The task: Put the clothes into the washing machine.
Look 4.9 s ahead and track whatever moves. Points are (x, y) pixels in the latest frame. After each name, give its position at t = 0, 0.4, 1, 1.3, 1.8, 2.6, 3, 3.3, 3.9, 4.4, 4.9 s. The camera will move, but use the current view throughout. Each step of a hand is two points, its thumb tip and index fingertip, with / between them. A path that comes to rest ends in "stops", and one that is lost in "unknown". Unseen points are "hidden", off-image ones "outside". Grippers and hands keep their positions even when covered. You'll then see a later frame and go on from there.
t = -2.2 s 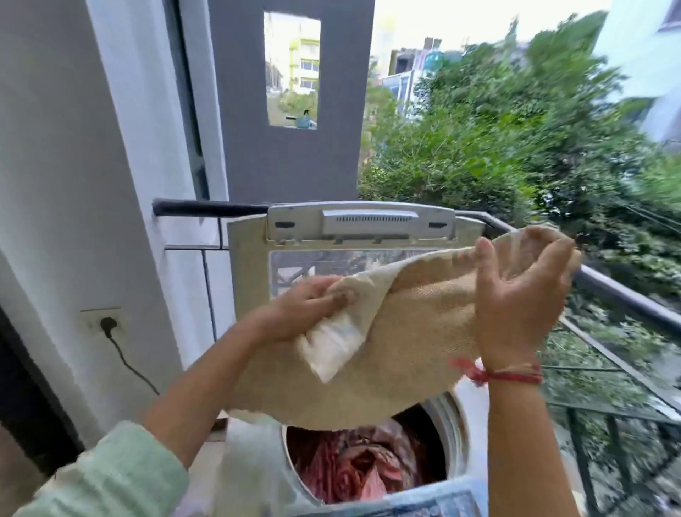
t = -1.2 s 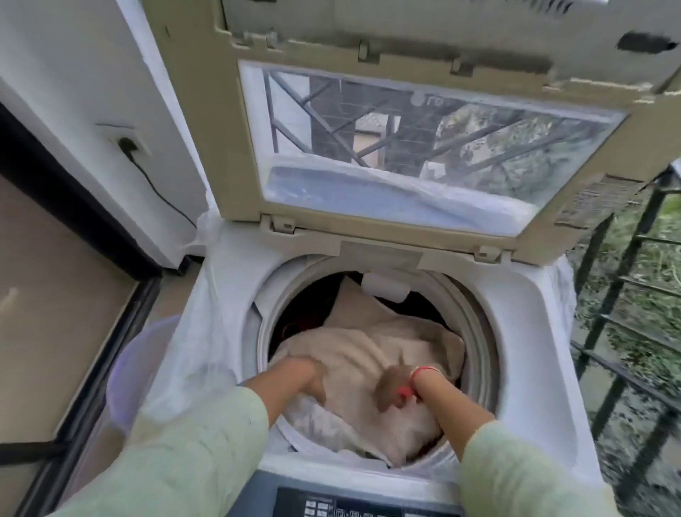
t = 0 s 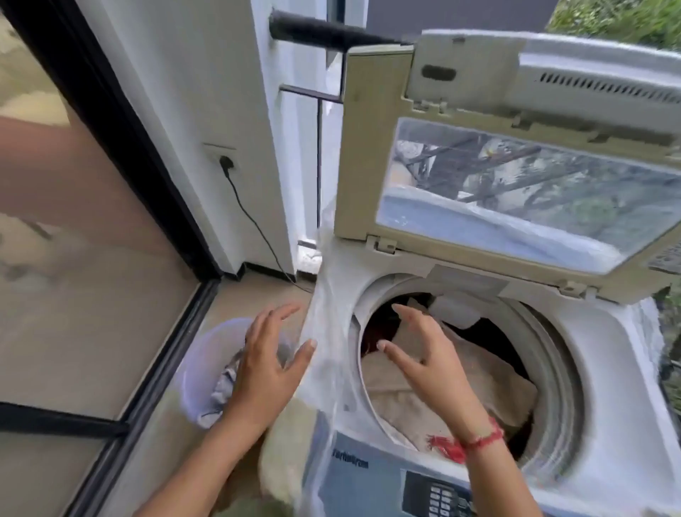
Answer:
large olive and grey bedsheet: (226, 389) (226, 389) (226, 389) (246, 376) (237, 344) (131, 261) (123, 217) (368, 191) (306, 369) (301, 361) (364, 301)
left hand: (302, 342)/(293, 307) (121, 353)/(123, 342) (177, 380)/(186, 361) (219, 389)/(230, 348) (211, 347)/(219, 341) (118, 230)/(129, 234) (93, 102)/(121, 99) (321, 73)/(346, 44) (305, 277)/(297, 237) (252, 305)/(256, 287) (328, 310)/(341, 246)
right hand: (368, 341)/(379, 302) (186, 332)/(184, 309) (244, 394)/(255, 354) (272, 395)/(294, 372) (243, 339)/(249, 332) (187, 177)/(183, 172) (254, 80)/(255, 84) unknown

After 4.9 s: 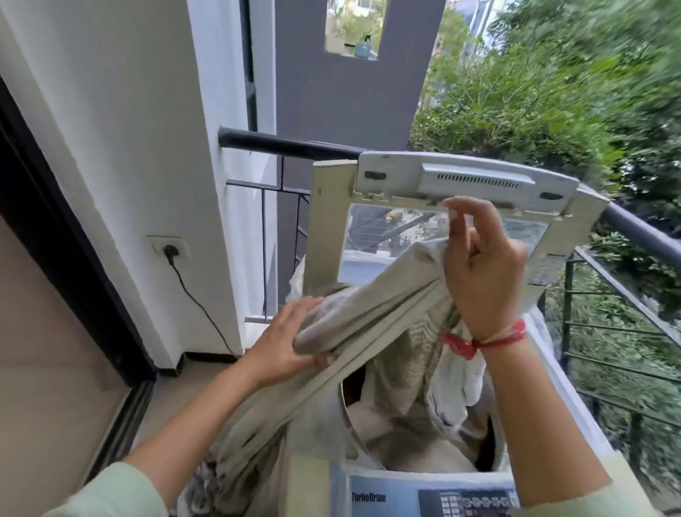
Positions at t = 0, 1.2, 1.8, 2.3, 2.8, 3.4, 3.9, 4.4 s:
large olive and grey bedsheet: (367, 336) (248, 418) (336, 316) (376, 372) (281, 404) (297, 398) (412, 281) (320, 393)
left hand: (332, 355)/(327, 302) (224, 462)/(202, 404) (259, 297)/(272, 292) (357, 395)/(366, 370) (240, 449)/(227, 402) (264, 408)/(269, 386) (346, 255)/(346, 227) (263, 383)/(249, 351)
right hand: (459, 212)/(451, 207) (261, 394)/(256, 397) (420, 281)/(415, 255) (467, 410)/(465, 390) (255, 392)/(270, 341) (327, 332)/(319, 320) (546, 221)/(548, 224) (357, 356)/(362, 332)

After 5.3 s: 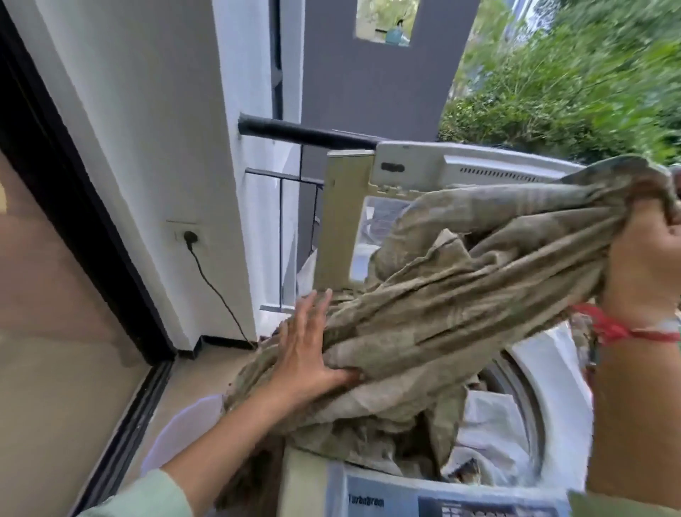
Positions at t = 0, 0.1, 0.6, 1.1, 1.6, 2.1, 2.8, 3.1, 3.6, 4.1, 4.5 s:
large olive and grey bedsheet: (426, 320) (455, 335) (329, 396) (310, 391) (449, 356) (373, 386) (290, 402) (448, 306) (419, 387) (365, 384) (360, 383)
left hand: (371, 372)/(340, 294) (397, 375)/(384, 314) (263, 402)/(253, 345) (263, 414)/(251, 368) (441, 294)/(469, 262) (370, 368)/(364, 347) (218, 398)/(236, 370) (402, 267)/(425, 236) (368, 351)/(349, 314) (336, 388)/(286, 327) (336, 377)/(313, 323)
right hand: (656, 181)/(649, 195) (628, 234)/(627, 238) (330, 375)/(344, 319) (283, 372)/(276, 367) (576, 255)/(558, 242) (452, 440)/(434, 415) (308, 343)/(293, 331) (544, 241)/(518, 224) (472, 406)/(463, 380) (388, 427)/(384, 402) (371, 406)/(372, 391)

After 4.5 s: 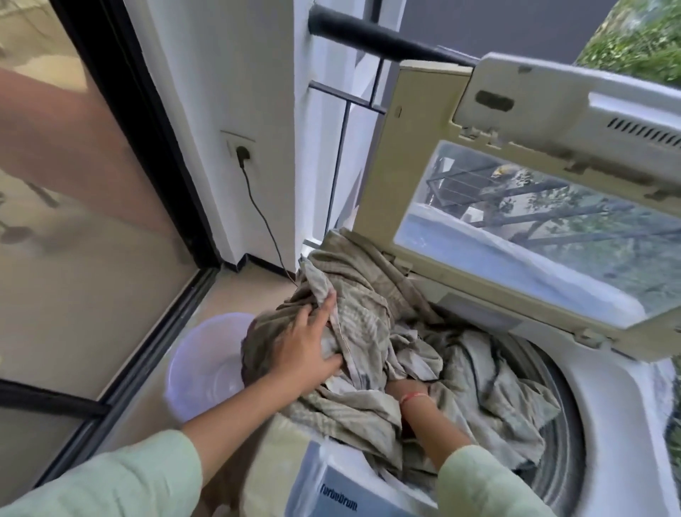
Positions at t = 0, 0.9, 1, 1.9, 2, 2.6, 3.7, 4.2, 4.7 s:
large olive and grey bedsheet: (372, 362) (372, 366) (371, 355) (441, 415) (432, 409) (454, 427) (421, 426) (408, 408) (409, 404)
left hand: (345, 353)/(334, 287) (301, 306)/(277, 269) (315, 299)/(301, 245) (408, 415)/(405, 356) (394, 426)/(384, 340) (470, 373)/(474, 329) (405, 455)/(424, 376) (429, 453)/(430, 383) (436, 451)/(443, 388)
right hand: (379, 386)/(386, 369) (405, 422)/(407, 376) (416, 422)/(424, 369) (442, 390)/(463, 321) (428, 405)/(446, 330) (461, 473)/(465, 450) (444, 467)/(449, 397) (443, 413)/(465, 377) (451, 422)/(466, 391)

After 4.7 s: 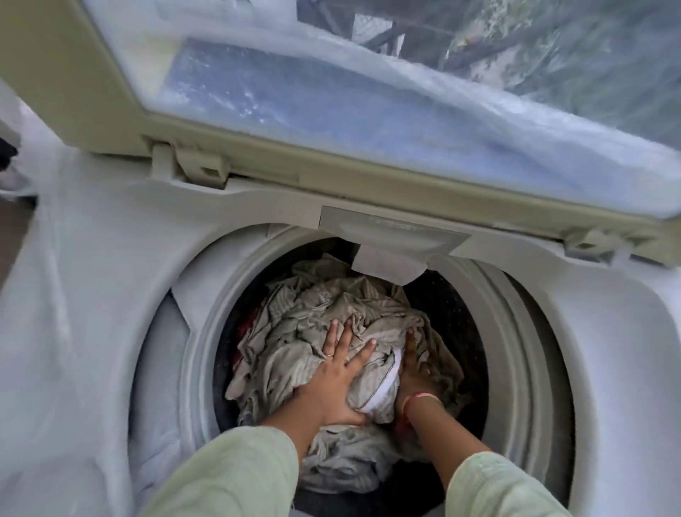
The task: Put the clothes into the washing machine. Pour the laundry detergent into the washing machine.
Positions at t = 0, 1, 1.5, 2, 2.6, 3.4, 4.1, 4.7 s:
large olive and grey bedsheet: (340, 357) (343, 389) (336, 365) (323, 416) (292, 444) stops
left hand: (371, 420)/(374, 337) (308, 427)/(316, 331) (315, 398)/(318, 318) (297, 406)/(306, 338) unknown
right hand: (392, 373)/(410, 329) (351, 410)/(382, 339) (348, 389)/(370, 318) (353, 410)/(363, 346) unknown

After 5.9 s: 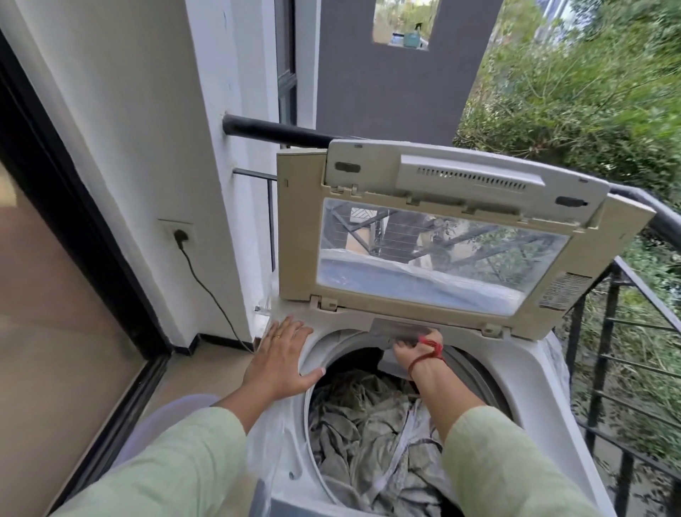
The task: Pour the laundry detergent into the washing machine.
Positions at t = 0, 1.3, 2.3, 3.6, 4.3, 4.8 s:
right hand: (424, 325)/(409, 327) (402, 369)/(398, 367) unknown

